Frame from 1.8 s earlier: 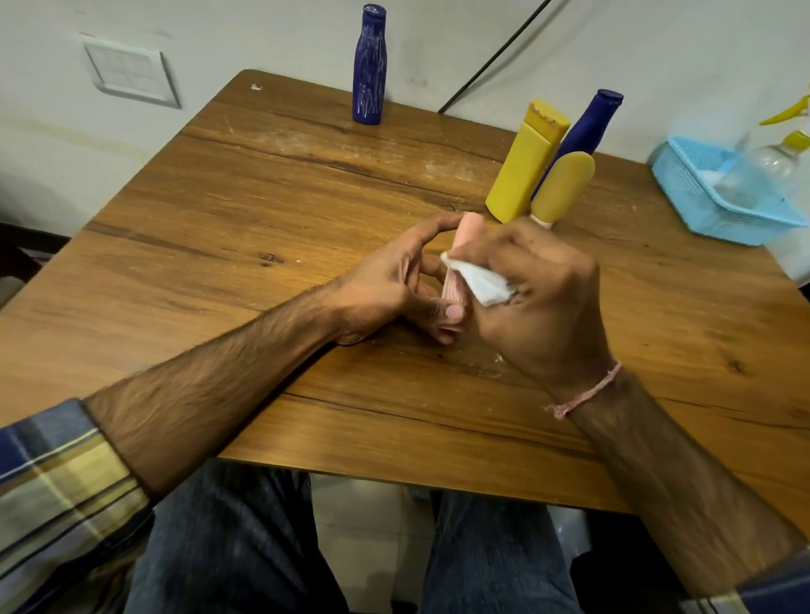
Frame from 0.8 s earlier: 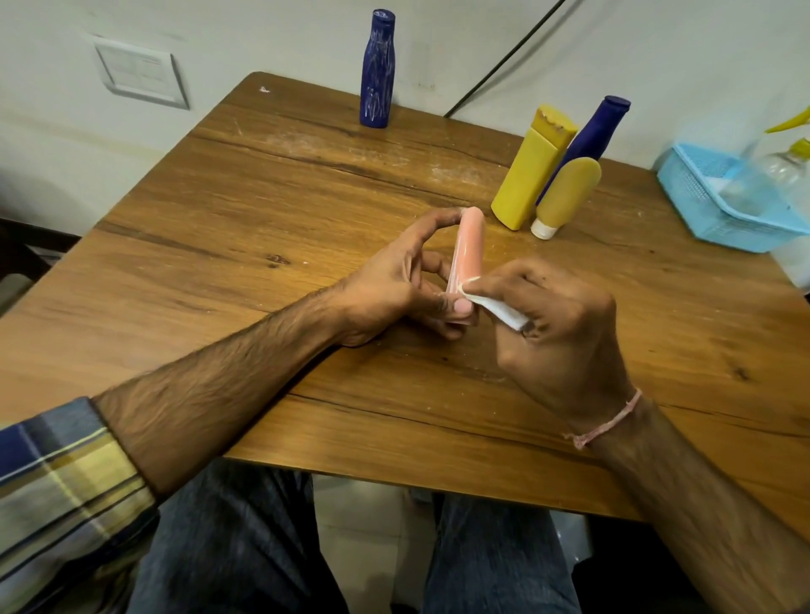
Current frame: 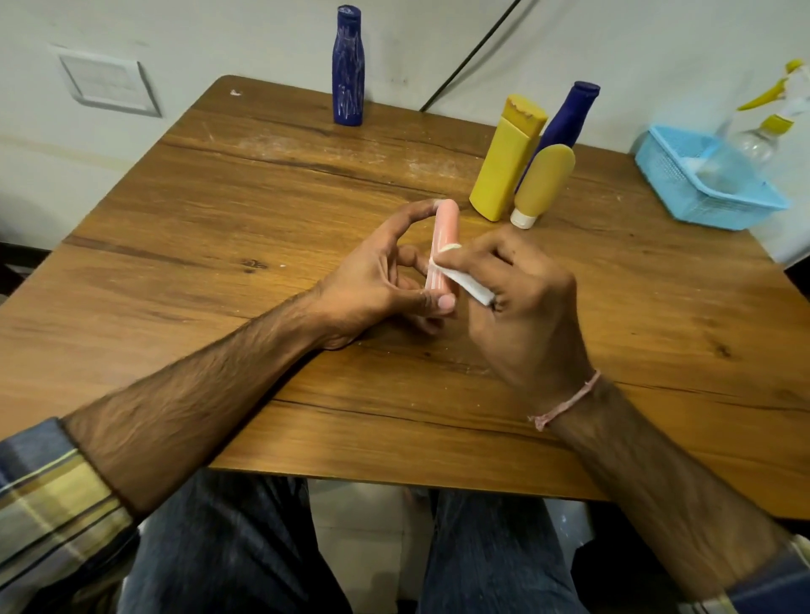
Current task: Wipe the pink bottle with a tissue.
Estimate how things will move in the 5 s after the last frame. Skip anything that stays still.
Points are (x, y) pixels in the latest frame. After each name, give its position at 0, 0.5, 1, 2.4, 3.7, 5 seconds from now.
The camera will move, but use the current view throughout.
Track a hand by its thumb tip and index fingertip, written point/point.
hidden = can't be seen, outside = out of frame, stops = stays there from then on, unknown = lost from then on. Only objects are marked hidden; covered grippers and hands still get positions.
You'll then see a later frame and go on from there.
white tissue: (467, 282) (496, 288) (519, 252) (484, 271) (460, 233) (451, 271)
left hand: (450, 308)/(446, 213) (456, 324)/(432, 203) (447, 331)/(436, 204) (454, 323)/(434, 196) (461, 328)/(441, 200) (452, 326)/(435, 206)
right hand: (465, 272)/(454, 250) (477, 285)/(470, 263) (503, 238)/(507, 221) (471, 267)/(462, 252) (455, 217)/(444, 201) (439, 263)/(427, 250)

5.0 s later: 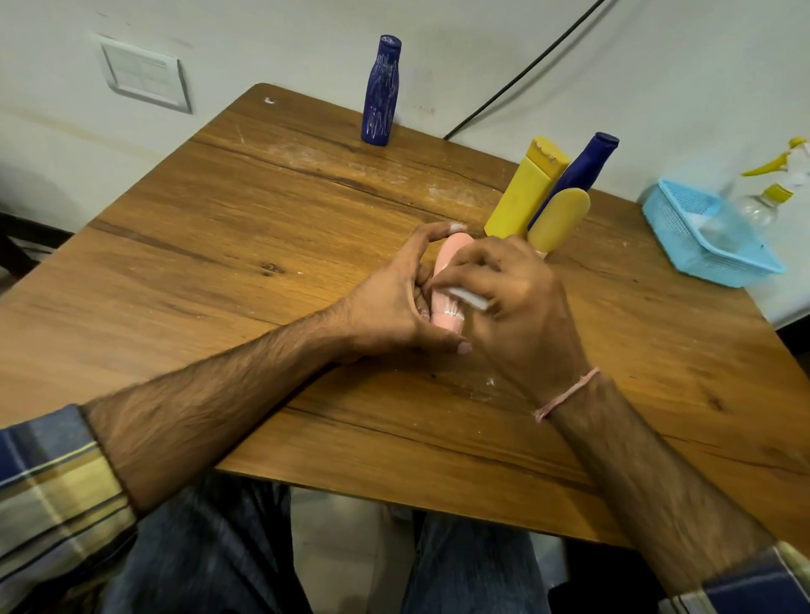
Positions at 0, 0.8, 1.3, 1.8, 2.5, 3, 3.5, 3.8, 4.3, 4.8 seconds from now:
white tissue: (467, 297) (485, 282) (466, 304) (468, 312) (477, 315) (484, 326) (492, 313) (488, 323) (483, 312) (469, 324)
left hand: (462, 351)/(456, 233) (463, 350)/(458, 233) (460, 346)/(458, 234) (457, 349)/(458, 234) (457, 348)/(455, 239) (459, 354)/(453, 242) (462, 348)/(450, 239) (464, 345)/(446, 236) (469, 329)/(438, 221) (438, 272)/(426, 231)
right hand: (457, 289)/(445, 274) (484, 272)/(460, 261) (453, 288)/(442, 287) (460, 304)/(440, 308) (479, 297)/(451, 296) (489, 313)/(459, 307) (493, 312)/(466, 300) (491, 314)/(467, 299) (484, 305)/(464, 288) (473, 308)/(450, 298)

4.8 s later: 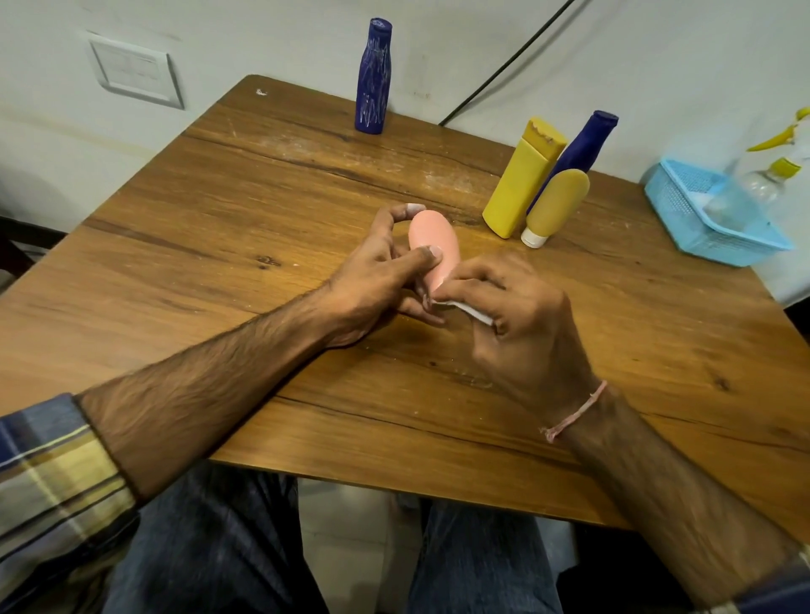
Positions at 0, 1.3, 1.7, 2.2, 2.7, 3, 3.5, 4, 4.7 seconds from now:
pink bottle: (437, 252) (439, 243) (437, 235) (434, 239) (434, 221) (441, 231) (433, 232) (431, 235) (427, 237)
white tissue: (467, 310) (505, 271) (468, 291) (488, 262) (502, 276) (496, 292) (491, 290) (509, 272) (497, 276)
left hand: (435, 259)/(422, 218) (433, 241)/(437, 237) (428, 238)/(432, 232) (432, 243)/(407, 213) (435, 241)/(421, 203) (442, 255)/(430, 209) (440, 244)/(423, 211) stops
right hand: (470, 294)/(446, 285) (490, 257)/(497, 236) (463, 275)/(459, 251) (483, 259)/(460, 242) (497, 266)/(498, 247) (482, 263)/(482, 257) (473, 274)/(475, 253) (481, 254)/(480, 244) (464, 263)/(470, 254)

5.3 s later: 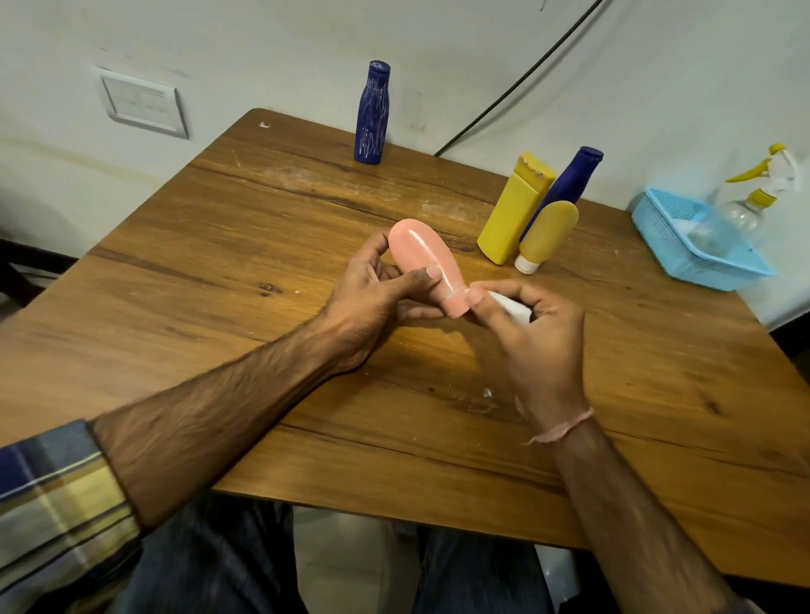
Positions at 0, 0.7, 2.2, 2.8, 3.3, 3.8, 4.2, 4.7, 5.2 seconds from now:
pink bottle: (429, 265) (422, 268) (437, 275) (455, 292) (466, 305) (449, 288) (430, 248) (478, 211) (482, 211)
white tissue: (509, 306) (468, 338) (486, 341) (512, 269) (508, 291) (472, 304) (496, 313) (523, 305) (523, 307)
left hand: (440, 277)/(421, 243) (436, 277)/(417, 248) (442, 296)/(429, 250) (472, 322)/(449, 268) (458, 338)/(466, 268) (468, 329)/(441, 240) (453, 273)/(414, 216) (485, 239)/(464, 190) (441, 181)/(415, 171)
right hand: (469, 300)/(472, 290) (460, 320)/(451, 298) (472, 317)/(475, 301) (489, 258)/(493, 242) (499, 269)/(507, 253) (479, 305)/(479, 279) (499, 302)/(506, 284) (523, 294)/(528, 280) (524, 294)/(525, 281)

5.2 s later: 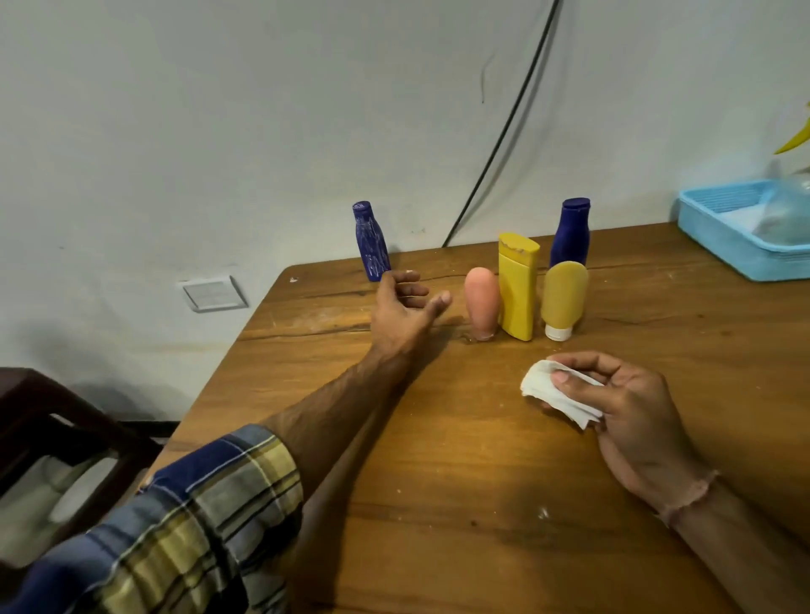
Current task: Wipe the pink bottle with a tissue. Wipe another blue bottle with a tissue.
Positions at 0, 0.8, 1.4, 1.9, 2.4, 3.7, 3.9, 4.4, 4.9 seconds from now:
white tissue: (558, 391) (553, 394) (511, 378) (444, 424) (467, 420) hidden hidden hidden (507, 368)
blue bottle: (371, 242) (364, 253) (414, 350) (426, 359) (443, 376) (463, 383) (465, 385) stops
left hand: (436, 285)/(412, 282) (392, 285)/(359, 262) (410, 338)/(428, 340) (398, 328)/(447, 354) (411, 337)/(465, 367) (467, 380)/(476, 371) (461, 366)/(478, 360) unknown
right hand: (555, 376)/(550, 361) (548, 378)/(542, 364) (500, 371)/(496, 346) (450, 401)/(435, 397) (478, 398)/(455, 394) unknown

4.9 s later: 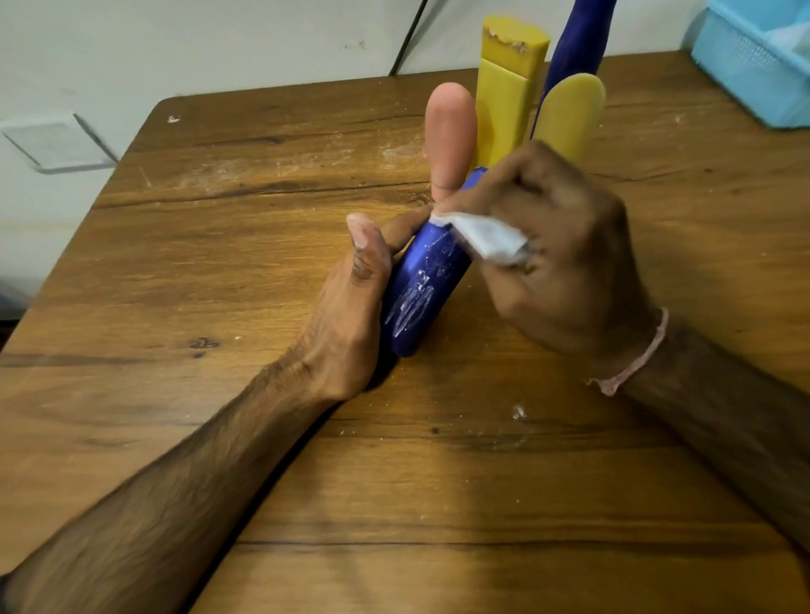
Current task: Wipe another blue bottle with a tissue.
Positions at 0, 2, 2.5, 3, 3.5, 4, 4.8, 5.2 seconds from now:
white tissue: (486, 235) hidden hidden (480, 233) (446, 308) (460, 243) (484, 213) (445, 284)
blue bottle: (432, 266) hidden hidden (414, 250) (419, 247) (403, 238) (418, 247) (400, 229)

